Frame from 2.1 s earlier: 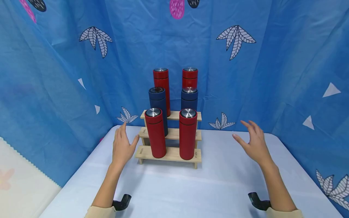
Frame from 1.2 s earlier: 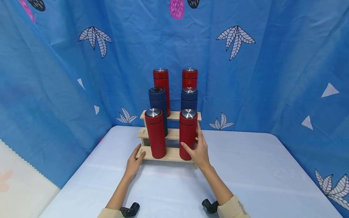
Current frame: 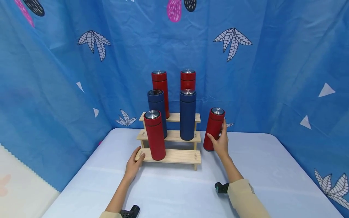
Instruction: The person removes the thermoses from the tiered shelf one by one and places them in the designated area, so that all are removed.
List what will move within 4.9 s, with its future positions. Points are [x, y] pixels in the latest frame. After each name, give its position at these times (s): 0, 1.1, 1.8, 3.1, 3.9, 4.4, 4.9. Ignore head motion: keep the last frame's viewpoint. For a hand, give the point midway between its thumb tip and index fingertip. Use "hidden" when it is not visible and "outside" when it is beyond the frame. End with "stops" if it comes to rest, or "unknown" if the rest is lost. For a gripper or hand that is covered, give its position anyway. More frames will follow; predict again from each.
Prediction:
red thermos with silver lid: [155, 136] [155, 136] [155, 135] [237, 125] [231, 130] [228, 127] [228, 127]
right hand: [216, 127] [187, 129] [156, 138] [240, 128] [236, 133] [234, 123] [190, 114]

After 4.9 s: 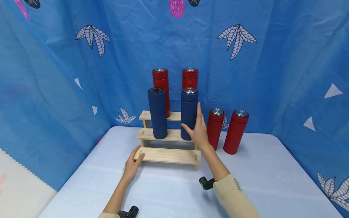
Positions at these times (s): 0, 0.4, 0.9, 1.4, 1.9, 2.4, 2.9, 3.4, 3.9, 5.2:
blue thermos with silver lid: [189, 114] [191, 118] [246, 116] [263, 132] [257, 132] [256, 132] [256, 132] [254, 130] stops
blue thermos with dark lid: [158, 113] [158, 113] [158, 113] [158, 113] [158, 113] [158, 113] [158, 113] [158, 113] [158, 113] [169, 125]
right hand: [191, 114] [193, 119] [248, 120] [268, 134] [261, 134] [261, 134] [261, 135] [256, 123] [190, 120] [173, 126]

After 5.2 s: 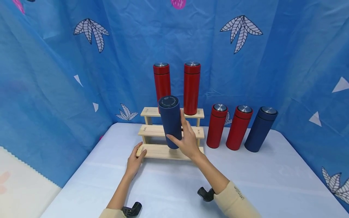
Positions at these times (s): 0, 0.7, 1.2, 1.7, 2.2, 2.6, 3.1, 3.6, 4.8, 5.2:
blue thermos with dark lid: [171, 122] [267, 135] [272, 145] stops
glossy red thermos: [191, 88] [191, 88] [191, 88] [191, 88] [191, 88] [191, 88] [191, 88] [191, 88] [212, 114] [242, 130]
right hand: [175, 124] [273, 138] [280, 147] [280, 148] [287, 144] [256, 137] [208, 112] [197, 90] [217, 117] [247, 134]

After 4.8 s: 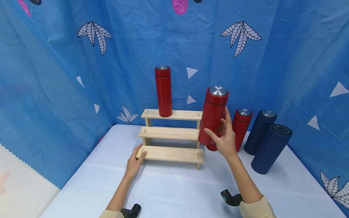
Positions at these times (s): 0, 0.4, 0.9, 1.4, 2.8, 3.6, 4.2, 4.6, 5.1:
glossy red thermos: [212, 116] [241, 132] [246, 144] stops
glossy red thermos: [164, 91] [164, 91] [164, 91] [164, 91] [164, 91] [164, 92] [166, 95] [190, 104] [219, 131]
right hand: [217, 119] [246, 136] [252, 145] [251, 149] [191, 136] [166, 95] [168, 97] [193, 110] [223, 139]

